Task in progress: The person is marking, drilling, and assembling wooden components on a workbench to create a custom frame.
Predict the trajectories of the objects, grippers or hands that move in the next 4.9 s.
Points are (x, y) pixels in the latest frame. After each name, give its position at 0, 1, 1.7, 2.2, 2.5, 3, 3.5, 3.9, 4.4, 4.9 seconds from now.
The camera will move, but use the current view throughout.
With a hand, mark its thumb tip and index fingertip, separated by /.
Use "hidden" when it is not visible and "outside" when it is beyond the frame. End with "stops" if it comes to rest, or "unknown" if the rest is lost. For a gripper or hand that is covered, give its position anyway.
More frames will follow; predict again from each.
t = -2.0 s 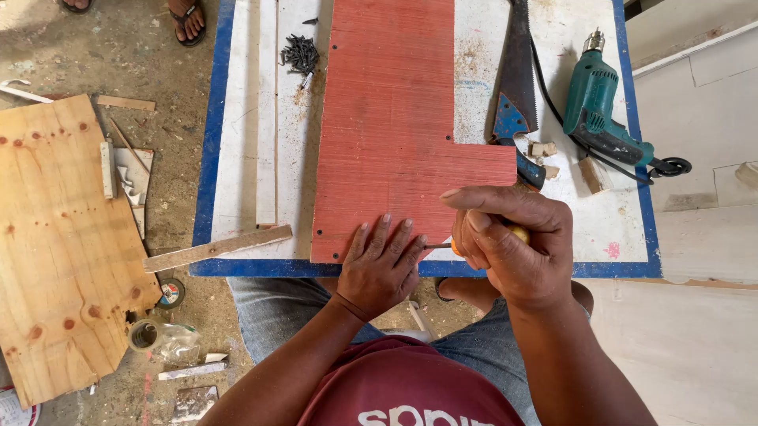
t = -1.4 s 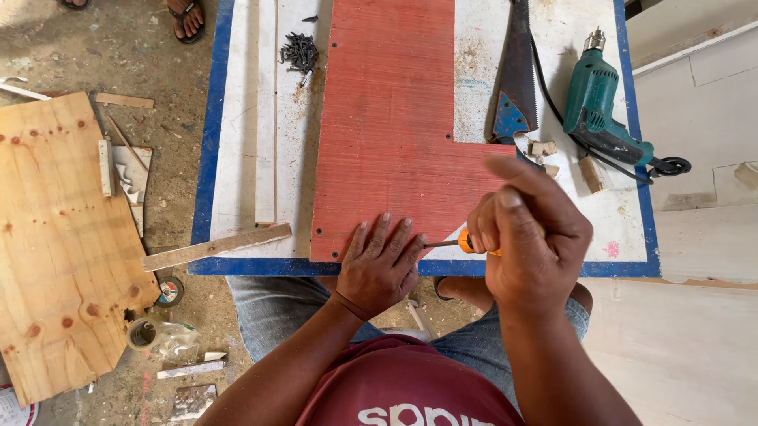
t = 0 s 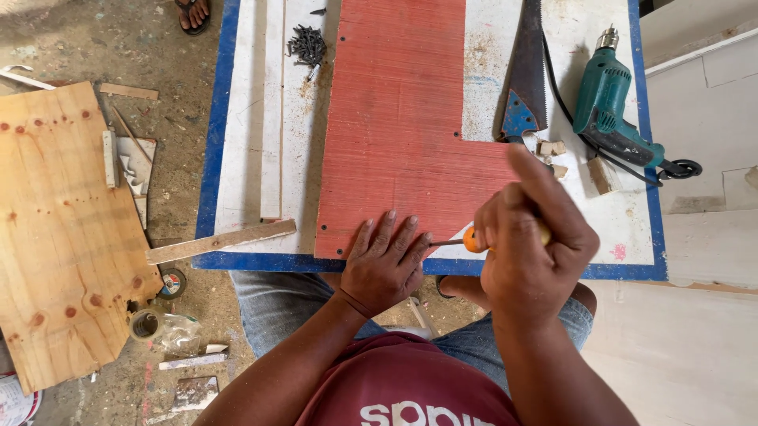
orange-handled screwdriver: (476, 239) (504, 236) (508, 237) (479, 237) (473, 238) (507, 233) (503, 221) (514, 219) (515, 224) (479, 237)
right hand: (513, 193)/(518, 153) (464, 232)/(426, 221) (477, 230)/(440, 204) (486, 216)/(460, 186) (499, 203)/(476, 178) (507, 240)/(469, 218) (466, 256)/(431, 252) (472, 236)/(438, 227) (483, 219)/(447, 207) (494, 207)/(478, 214)

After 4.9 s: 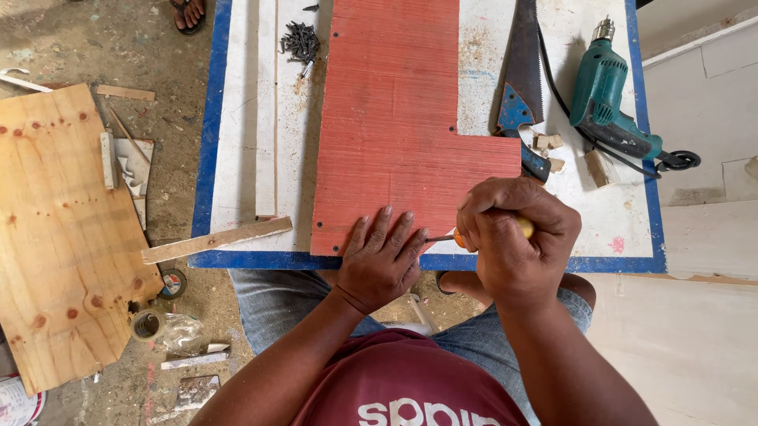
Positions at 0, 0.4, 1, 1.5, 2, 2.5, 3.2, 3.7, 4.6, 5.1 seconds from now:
orange-handled screwdriver: (469, 235) (486, 232) (503, 220) (502, 226) (502, 225) (503, 226) (475, 229) (478, 226) (564, 191) (567, 193)
red notched plywood panel: (392, 116) (392, 116) (392, 116) (392, 116) (392, 116) (392, 116) (392, 116) (392, 116) (392, 116) (388, 92)
left hand: (412, 256)/(428, 229) (412, 256)/(427, 229) (421, 254)/(426, 231) (418, 254)/(424, 232) (419, 255)/(425, 230) (419, 255)/(427, 229) (419, 255)/(427, 230) (421, 255)/(419, 239) (414, 253)/(432, 231) (413, 249)/(404, 221)
right hand: (483, 205)/(468, 212) (471, 221)/(455, 233) (457, 244)/(428, 235) (453, 238)/(426, 231) (452, 232)/(428, 221) (461, 220)/(438, 201) (505, 167)/(488, 152) (430, 219)/(441, 186) (554, 214)/(561, 210) (512, 167)/(513, 137)

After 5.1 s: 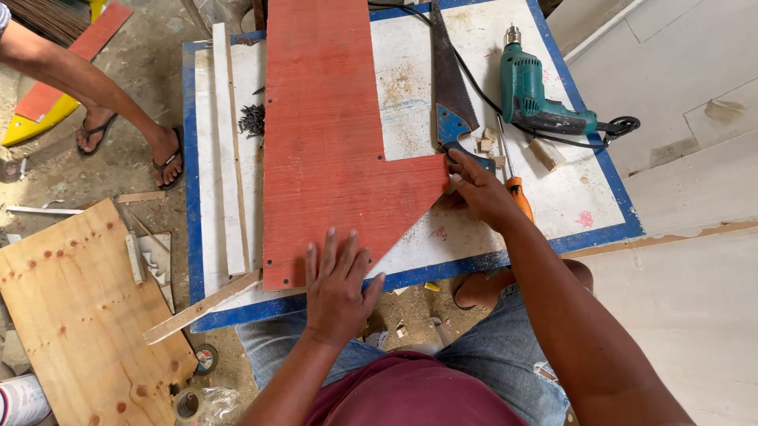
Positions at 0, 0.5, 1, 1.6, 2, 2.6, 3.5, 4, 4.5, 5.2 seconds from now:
left hand: (380, 272)/(367, 249) (422, 215)/(417, 185) (422, 212)/(416, 186) (424, 211)/(416, 186) (425, 211)/(417, 186) (425, 212)/(418, 187) (426, 223)/(419, 185) (430, 229)/(420, 185) (424, 226)/(432, 185) (431, 227)/(431, 188)
right hand: (460, 176)/(454, 150) (441, 193)/(442, 164) (444, 193)/(447, 157) (458, 190)/(451, 154) (456, 191)/(453, 152) (450, 199)/(458, 151) (455, 206)/(463, 162) (455, 213)/(467, 158) (447, 211)/(468, 151) (483, 172)/(485, 123)

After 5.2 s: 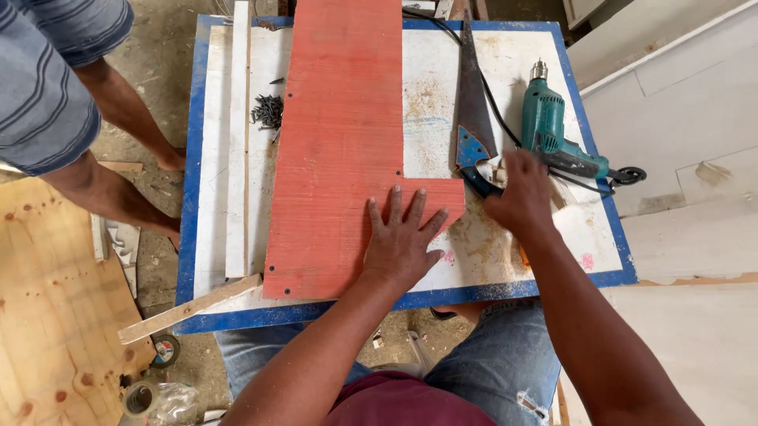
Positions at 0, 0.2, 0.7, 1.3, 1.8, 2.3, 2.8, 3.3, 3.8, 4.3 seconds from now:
teal corded electric drill: (546, 128) (544, 122) (544, 124) (560, 98) (580, 172) (549, 184) (537, 193) (524, 186) (520, 189) (541, 169)
left hand: (441, 251)/(445, 212) (442, 251)/(446, 211) (441, 257)/(446, 211) (442, 261)/(446, 213) (441, 262)/(445, 223) (443, 266)/(449, 220) (446, 265)/(450, 219) (447, 272)/(449, 219) (450, 275)/(449, 219) (448, 275)/(441, 227)
right hand: (493, 200)/(502, 153) (555, 159)/(578, 127) (552, 170)/(566, 114) (585, 131)/(577, 81) (629, 208)/(619, 145) (584, 213)/(567, 159) (571, 224)/(541, 171) (564, 209)/(525, 164) (557, 210)/(522, 170) (595, 189)/(544, 157)

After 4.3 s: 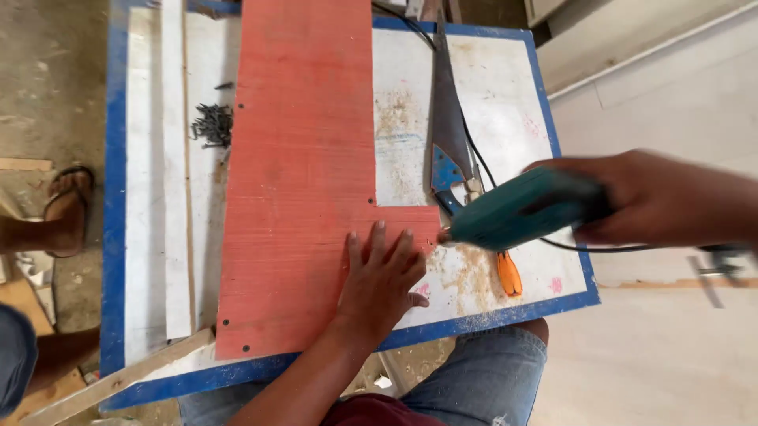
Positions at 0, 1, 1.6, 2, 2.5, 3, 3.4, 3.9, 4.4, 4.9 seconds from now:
orange-handled screwdriver: (505, 260) (505, 260) (505, 260) (505, 260) (505, 260) (505, 260) (505, 260) (505, 260) (505, 260) (549, 243)
teal corded electric drill: (527, 208) (501, 114) stops
small black screw: hidden hidden hidden hidden hidden (437, 224) (435, 237) stops
left hand: (422, 304)/(417, 256) (424, 298)/(421, 249) (425, 299)/(421, 252) (416, 270)/(426, 231) (412, 275)/(416, 251) (423, 289)/(422, 257) (422, 292)/(419, 256) (426, 294)/(424, 253) (428, 294)/(424, 251) (422, 285)/(419, 250)
right hand: (583, 237)/(529, 195) (522, 167)/(509, 112) (317, 103)/(314, 81) (243, 83)/(233, 86) (227, 87)/(215, 79) (435, 220)/(435, 219) (435, 230)/(432, 231) (429, 235)/(436, 235) (484, 195)/(488, 207) (554, 257)/(568, 247)

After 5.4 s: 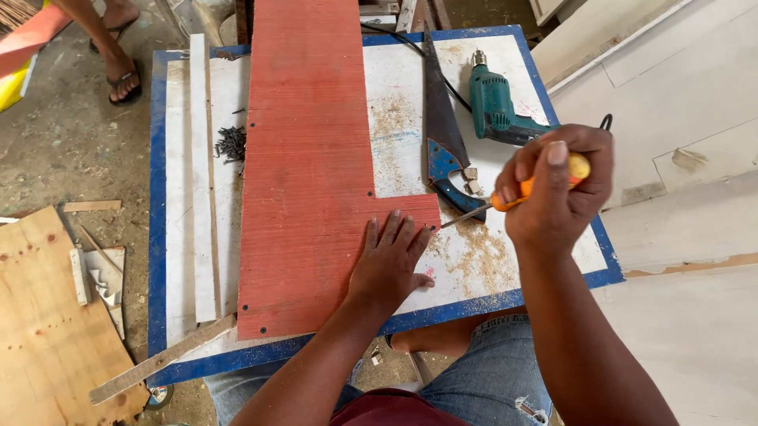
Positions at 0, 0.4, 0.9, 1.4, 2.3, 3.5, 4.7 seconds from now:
orange-handled screwdriver: (502, 200) (457, 191) (447, 193) (444, 187) (456, 176) (444, 200) (443, 191)
right hand: (556, 144)/(551, 155) (512, 145)/(503, 154) (507, 164)/(486, 167) (481, 177)/(472, 153) (545, 100)/(494, 133) (488, 131)/(472, 183) (468, 120)/(433, 121)

